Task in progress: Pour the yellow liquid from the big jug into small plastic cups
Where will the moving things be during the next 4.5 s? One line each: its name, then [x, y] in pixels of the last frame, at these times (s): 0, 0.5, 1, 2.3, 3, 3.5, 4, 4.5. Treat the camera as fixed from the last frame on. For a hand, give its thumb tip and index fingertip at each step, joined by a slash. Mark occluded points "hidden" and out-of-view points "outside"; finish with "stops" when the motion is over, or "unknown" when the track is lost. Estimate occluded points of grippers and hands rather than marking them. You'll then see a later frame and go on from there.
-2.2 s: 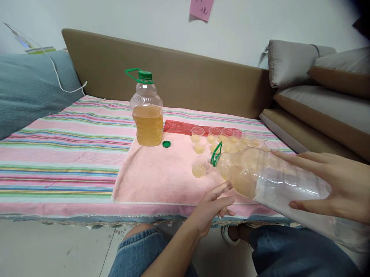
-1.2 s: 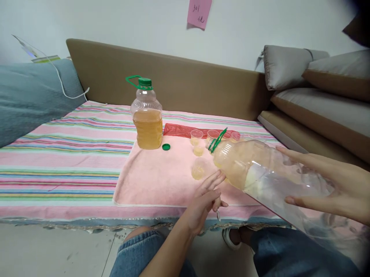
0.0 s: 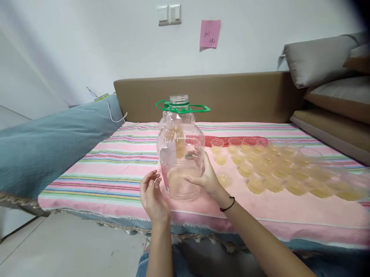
large clear jug with green handle, uncapped: [181, 152] [173, 160] stops
small clear plastic cup: [224, 181] [224, 181] [224, 181] [223, 165] stops
left hand: [153, 178]/[152, 173] [154, 182]/[150, 174] [220, 204]/[226, 191] [229, 168]/[213, 154] [228, 169]/[212, 155] [228, 170]/[216, 161] [243, 178]/[238, 179] [223, 175]/[220, 177]
right hand: [185, 178]/[194, 146] [175, 179]/[184, 151] [213, 207]/[209, 197] [235, 197]/[233, 183] [234, 197]/[232, 184] [279, 193]/[271, 195] outside outside

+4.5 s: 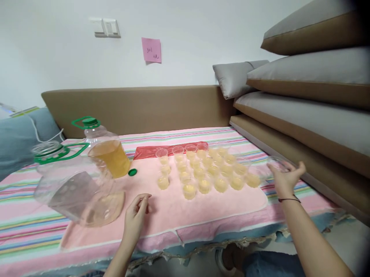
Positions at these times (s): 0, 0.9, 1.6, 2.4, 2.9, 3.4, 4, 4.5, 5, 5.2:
large clear jug with green handle, uncapped: [78, 190] [78, 190] [78, 190] [76, 197] [80, 178] [201, 210] [211, 223] [202, 217] [200, 216] [198, 215]
small clear plastic cup: [276, 168] [159, 208] [158, 208] [155, 206] [155, 206] [155, 206] [157, 203] stops
left hand: [148, 197]/[151, 197] [143, 220]/[144, 212] [141, 223]/[142, 213] [42, 233]/[45, 228] [52, 226]/[61, 221] [146, 215]/[138, 197] [162, 208]/[149, 186] stops
right hand: [267, 163]/[299, 159] [151, 210]/[171, 184] [156, 211]/[172, 186] [73, 219]/[101, 178] [78, 200]/[110, 161] [207, 218]/[210, 173] [220, 236]/[215, 188] [212, 235]/[205, 185] [212, 234]/[203, 184] [210, 232]/[201, 182]

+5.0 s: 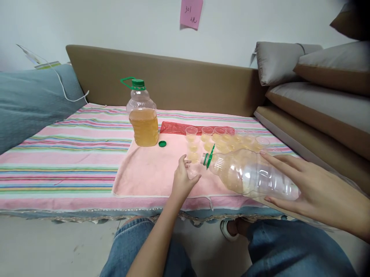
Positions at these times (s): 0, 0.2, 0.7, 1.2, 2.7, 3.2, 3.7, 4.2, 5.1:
large clear jug with green handle, uncapped: [263, 178] [262, 176] [260, 175] [259, 174] [255, 172] [253, 171] [252, 170] [253, 168] [252, 166]
left hand: [199, 175]/[187, 155] [199, 175]/[187, 156] [199, 176]/[187, 156] [199, 176]/[187, 156] [199, 178]/[188, 156] [195, 181]/[187, 158] [195, 182]/[186, 158] [194, 182]/[186, 159] [190, 179]/[184, 159]
right hand: [266, 195]/[262, 153] [265, 193]/[261, 151] [263, 190]/[258, 151] [262, 188]/[255, 151] [259, 186]/[249, 152] [257, 185]/[247, 150] [257, 184]/[246, 150] [257, 183]/[247, 150] [255, 180]/[244, 150]

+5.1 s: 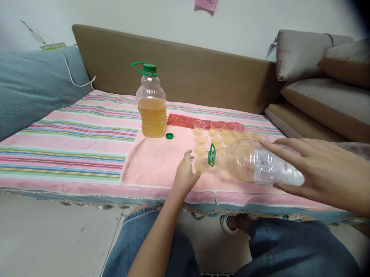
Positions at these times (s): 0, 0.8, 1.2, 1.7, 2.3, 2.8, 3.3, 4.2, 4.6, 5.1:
large clear jug with green handle, uncapped: [269, 163] [269, 161] [269, 160] [270, 159] [269, 158] [267, 159] [266, 158] [271, 157] [270, 150] [263, 141]
left hand: [197, 172]/[192, 152] [191, 170]/[189, 152] stops
right hand: [271, 178]/[261, 146] [271, 176]/[261, 142] [270, 176]/[260, 141] [272, 175]/[262, 141] [273, 173]/[262, 139] [271, 173]/[258, 141] [271, 172]/[258, 140] [278, 173]/[265, 135] [274, 163]/[264, 127] [261, 150]/[253, 120]

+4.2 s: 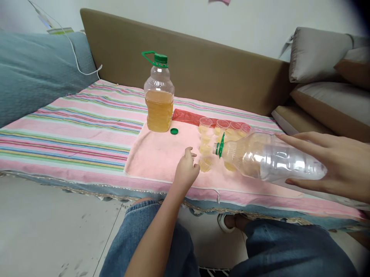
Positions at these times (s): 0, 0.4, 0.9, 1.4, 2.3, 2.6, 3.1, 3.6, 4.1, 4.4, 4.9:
large clear jug with green handle, uncapped: [281, 158] [280, 150] [273, 141] [269, 136] [267, 133] [268, 130] [269, 128] [268, 127] [264, 130] [266, 127] [261, 117]
right hand: [287, 175]/[276, 135] [283, 165]/[276, 127] [270, 150]/[264, 119] [267, 144]/[257, 116] [267, 141]/[253, 115] [265, 142]/[251, 115] [265, 139]/[251, 113] [264, 138]/[247, 113] [263, 139]/[248, 113] [262, 136]/[253, 108] [256, 126]/[245, 104]

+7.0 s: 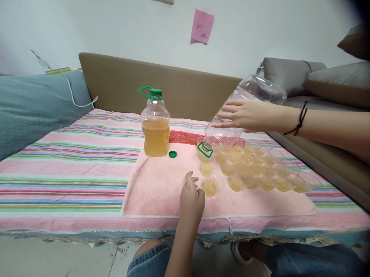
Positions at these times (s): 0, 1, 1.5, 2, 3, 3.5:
large clear jug with green handle, uncapped: hidden hidden hidden [231, 109] [265, 139] [267, 143]
left hand: [197, 192]/[193, 174] [198, 191]/[193, 173] [197, 192]/[193, 174] [197, 192]/[193, 173] [193, 190]/[190, 172] [190, 186]/[186, 171]

